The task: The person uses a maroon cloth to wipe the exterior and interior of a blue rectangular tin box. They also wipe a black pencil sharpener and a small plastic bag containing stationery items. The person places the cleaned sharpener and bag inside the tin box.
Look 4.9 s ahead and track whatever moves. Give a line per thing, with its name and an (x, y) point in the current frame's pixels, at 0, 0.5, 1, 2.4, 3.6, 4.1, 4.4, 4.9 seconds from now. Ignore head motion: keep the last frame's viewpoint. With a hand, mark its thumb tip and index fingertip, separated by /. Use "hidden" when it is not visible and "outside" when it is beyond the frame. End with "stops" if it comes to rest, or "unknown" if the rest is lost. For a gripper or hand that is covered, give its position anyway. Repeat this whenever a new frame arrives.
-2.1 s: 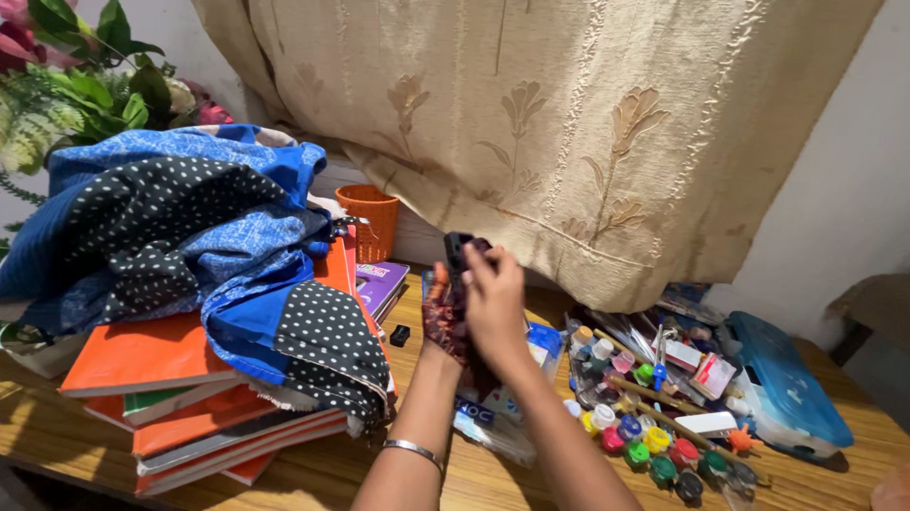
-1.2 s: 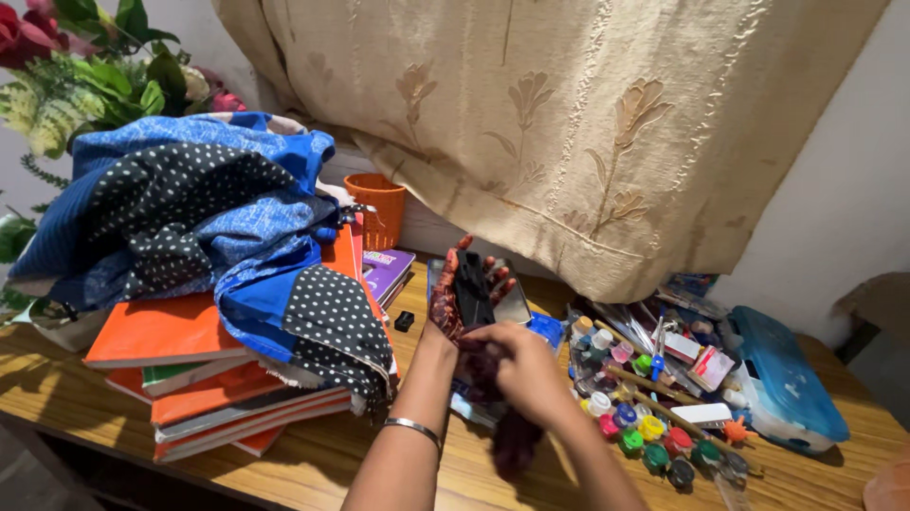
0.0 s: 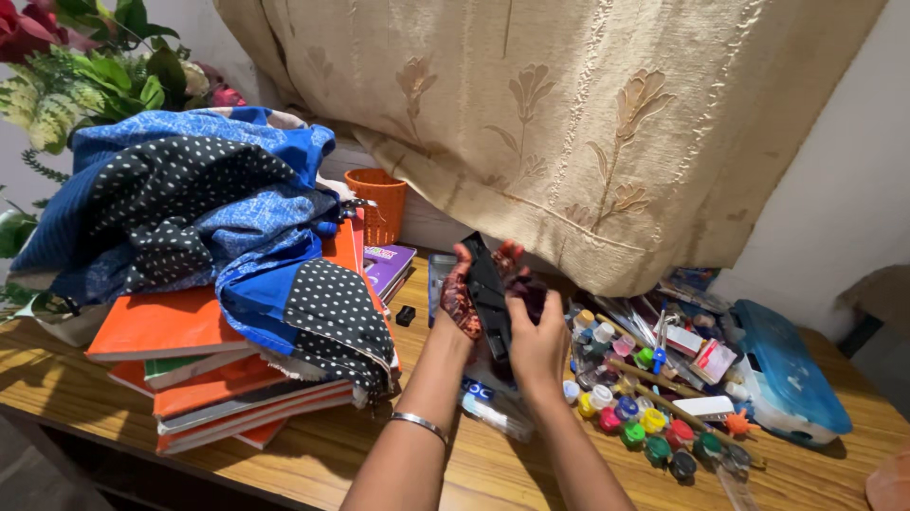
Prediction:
maroon cloth: (529, 298) (539, 290) (442, 274) (445, 302) (585, 303) (579, 303) (579, 296) (574, 280)
black plastic insert tray: (488, 298) (465, 283) (461, 251) (457, 243) (502, 373) stops
clear plastic set square: hidden hidden hidden hidden hidden hidden (466, 245) (545, 256)
left hand: (456, 243)/(503, 246) (427, 245)/(455, 242) (440, 247)/(474, 237) (439, 246)/(469, 232) (447, 288)/(442, 278) (454, 287)/(459, 283) (457, 264)/(458, 240) (540, 263)/(534, 264)
right hand: (514, 294)/(528, 294) (530, 310)/(552, 283) (447, 283)/(450, 239) (452, 315)/(444, 285) (601, 298)/(607, 275) (590, 299)/(595, 278) (588, 296)/(597, 274) (572, 280)/(588, 255)

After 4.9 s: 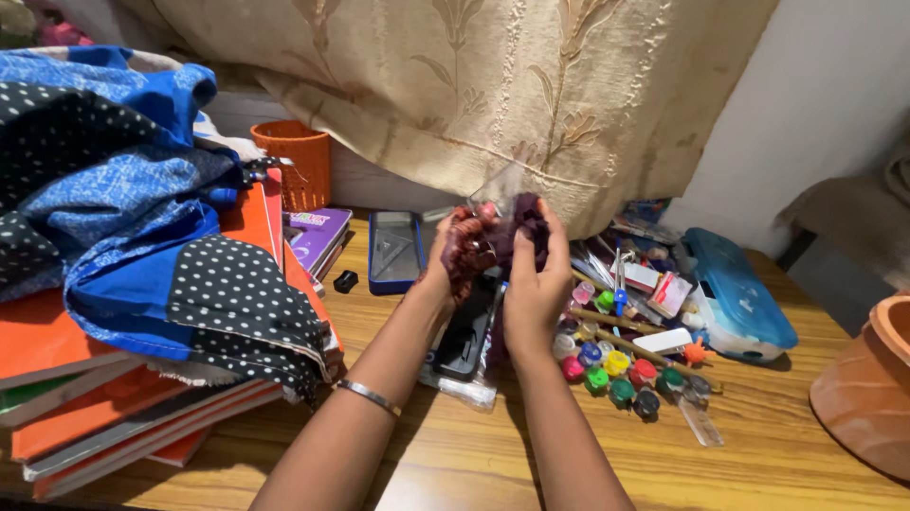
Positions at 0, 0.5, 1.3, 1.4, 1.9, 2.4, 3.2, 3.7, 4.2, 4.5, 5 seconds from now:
maroon cloth: (526, 230) (487, 228) (506, 215) (476, 230) (490, 277) (471, 248) (432, 293) (465, 269) (471, 288) (456, 228) (467, 242)
clear plastic set square: (493, 206) (486, 206) (469, 218) (467, 219) (456, 226) (438, 226) (414, 225) (441, 222) (452, 233) (449, 237) (443, 243)
left hand: (488, 214)/(483, 217) (453, 207)/(476, 193) (478, 211)/(518, 212) (452, 198)/(495, 189) (467, 213)/(474, 186) (438, 192)/(481, 174) (394, 185)/(421, 191) (445, 205)/(451, 190) (439, 194)/(457, 177) (436, 191)/(470, 188) (443, 203)/(463, 200)
right hand: (524, 230)/(541, 199) (476, 242)/(495, 200) (498, 216)/(522, 186) (462, 238)/(493, 207) (496, 237)/(499, 227) (451, 193)/(459, 155) (418, 245)/(422, 214) (463, 231)/(489, 197) (495, 217)/(488, 228) (469, 222)/(499, 185) (486, 212)/(471, 226)

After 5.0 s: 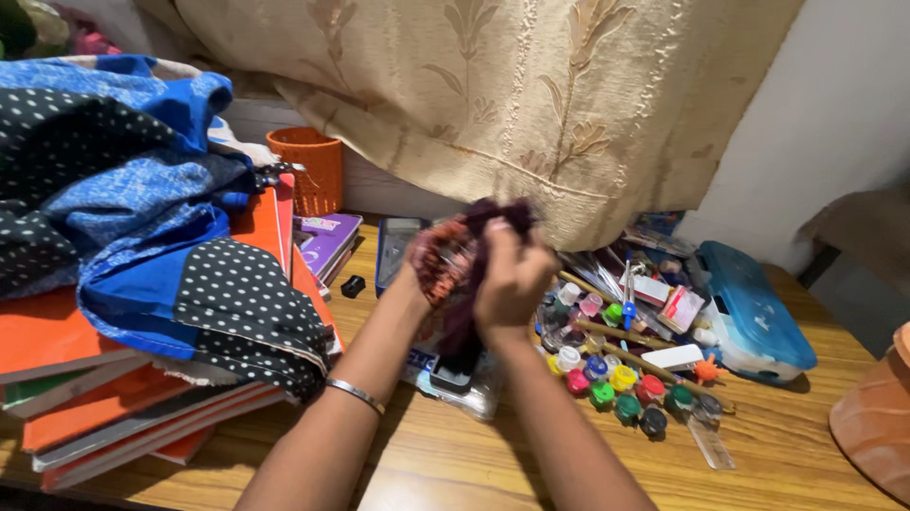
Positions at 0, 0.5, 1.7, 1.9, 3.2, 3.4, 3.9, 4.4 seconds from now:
maroon cloth: (481, 255) (644, 253) (495, 254) (493, 255) (464, 234) (464, 251) (486, 264) (498, 237)
clear plastic set square: (458, 255) (486, 304) hidden hidden hidden hidden hidden (421, 323)
clear plastic set square: (401, 263) (401, 263) hidden hidden hidden (458, 215) (453, 251) hidden
left hand: (459, 216)/(479, 213) (483, 270)/(498, 259) (411, 276)/(404, 266) (405, 268)/(407, 266) (399, 204)/(457, 190) (425, 194)/(444, 186) (433, 219)/(437, 207) (480, 234)/(505, 220)
right hand: (500, 226)/(486, 239) (698, 216)/(672, 221) (482, 245)/(496, 248) (480, 249)/(496, 247) (443, 241)/(480, 223) (449, 254)/(478, 233) (483, 250)/(502, 239) (482, 236)/(521, 194)

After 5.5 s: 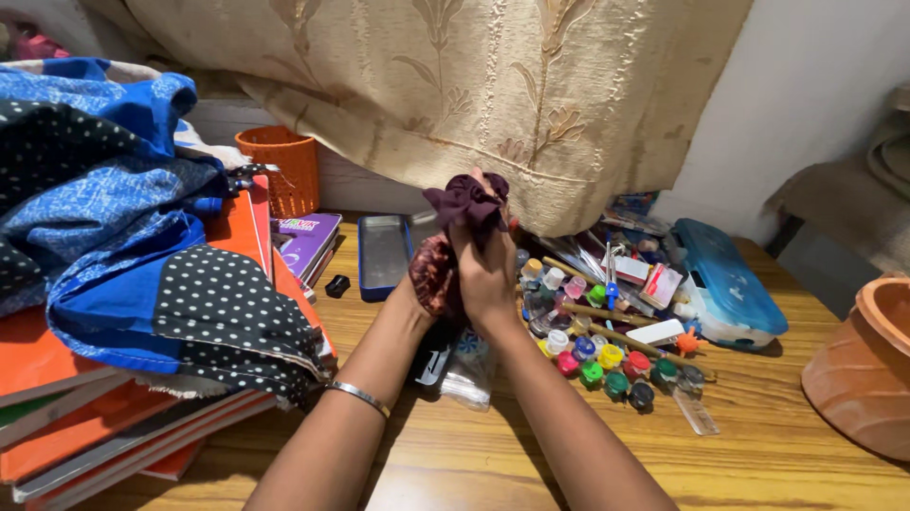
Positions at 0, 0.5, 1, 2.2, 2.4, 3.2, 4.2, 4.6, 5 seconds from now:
maroon cloth: (466, 210) (392, 252) (472, 245) (458, 246) (487, 224) (544, 202) (536, 212) (486, 150) (360, 231)
blue rectangular tin box: (395, 254) (395, 254) (395, 254) (395, 254) (395, 254) (408, 244) (397, 187) (407, 172) (397, 166)
clear plastic set square: hidden hidden (443, 224) (466, 188) (447, 235) hidden hidden hidden hidden
left hand: (462, 212)/(496, 204) (394, 197)/(417, 194) (423, 195)/(454, 185) (439, 212)/(441, 203) (423, 214)/(416, 199) (388, 254)/(381, 243) (349, 213)/(353, 215) (400, 227)/(411, 199) (347, 193)/(387, 202)
right hand: (459, 219)/(469, 182) (389, 277)/(402, 207) (464, 236)/(491, 207) (470, 233)/(492, 193) (499, 215)/(516, 189) (549, 186)/(569, 184) (553, 193)/(569, 178) (500, 128)/(500, 99) (371, 236)/(373, 203)

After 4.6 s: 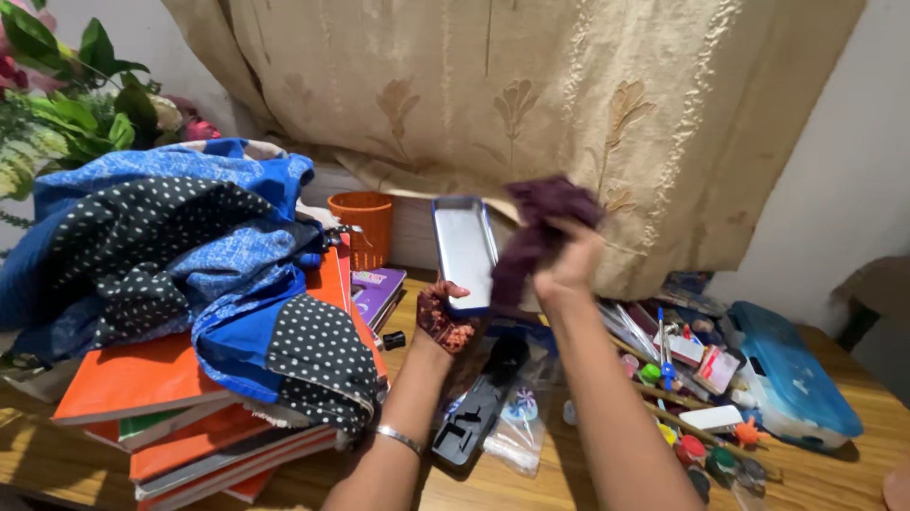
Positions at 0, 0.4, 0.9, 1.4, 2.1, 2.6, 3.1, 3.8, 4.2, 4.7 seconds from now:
maroon cloth: (540, 227) (428, 292) (448, 297) (453, 288) (448, 260) (474, 265) (456, 282) (444, 253) (582, 220) (576, 252)
blue rectangular tin box: (476, 253) (461, 246) (432, 260) (443, 282) (475, 228) (543, 277) (488, 269) (472, 253) (485, 244) (561, 253)
left hand: (459, 288)/(470, 264) (415, 256)/(449, 266) (428, 259)/(466, 254) (427, 258)/(458, 251) (425, 242)/(460, 220) (449, 265)/(479, 240) (429, 267)/(457, 263) (428, 250)/(475, 240) (475, 260)/(465, 251) (513, 276)/(513, 245)
right hand: (554, 209)/(555, 184) (437, 298)/(440, 269) (450, 318)/(455, 281) (470, 307)/(454, 267) (460, 267)/(479, 238) (496, 261)/(467, 226) (465, 297)/(482, 287) (457, 264)/(460, 237) (597, 208)/(599, 204) (590, 219)/(590, 220)

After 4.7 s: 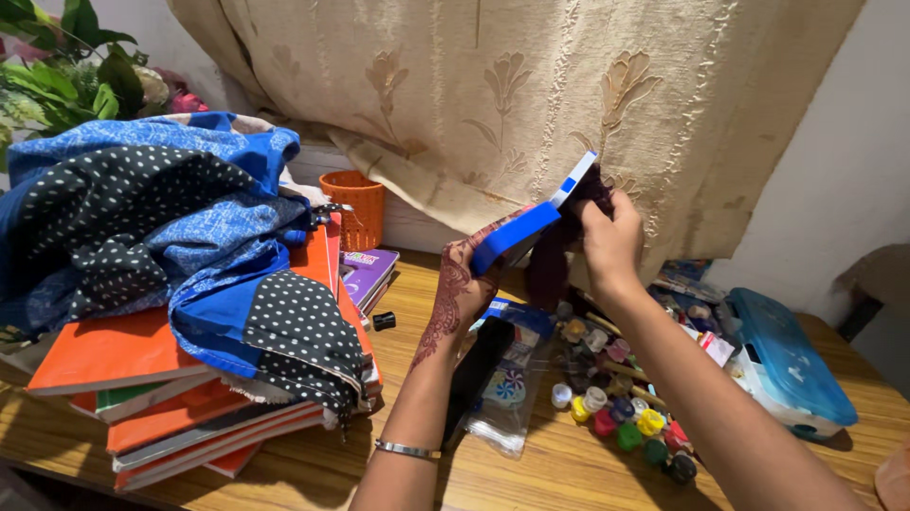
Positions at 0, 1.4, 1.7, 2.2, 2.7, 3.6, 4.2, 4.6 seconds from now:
maroon cloth: (566, 234) (549, 273) (503, 264) (574, 278) (537, 246) (511, 281) (461, 245) (431, 291)
blue rectangular tin box: (533, 220) (496, 291) (473, 261) (486, 264) (475, 258) (460, 222) (491, 288) (442, 235)
left hand: (501, 258)/(501, 226) (476, 249)/(479, 256) (441, 237)/(432, 238) (450, 240)/(458, 237) (455, 233)/(463, 239) (432, 228)/(470, 229) (452, 238)/(494, 224) (401, 252)/(448, 237)
right hand: (580, 200)/(580, 201) (555, 248)/(559, 205) (504, 267)/(510, 233) (538, 253)/(545, 244) (565, 205)/(564, 169) (525, 253)/(531, 233) (460, 241)/(463, 200) (460, 330)/(431, 273)

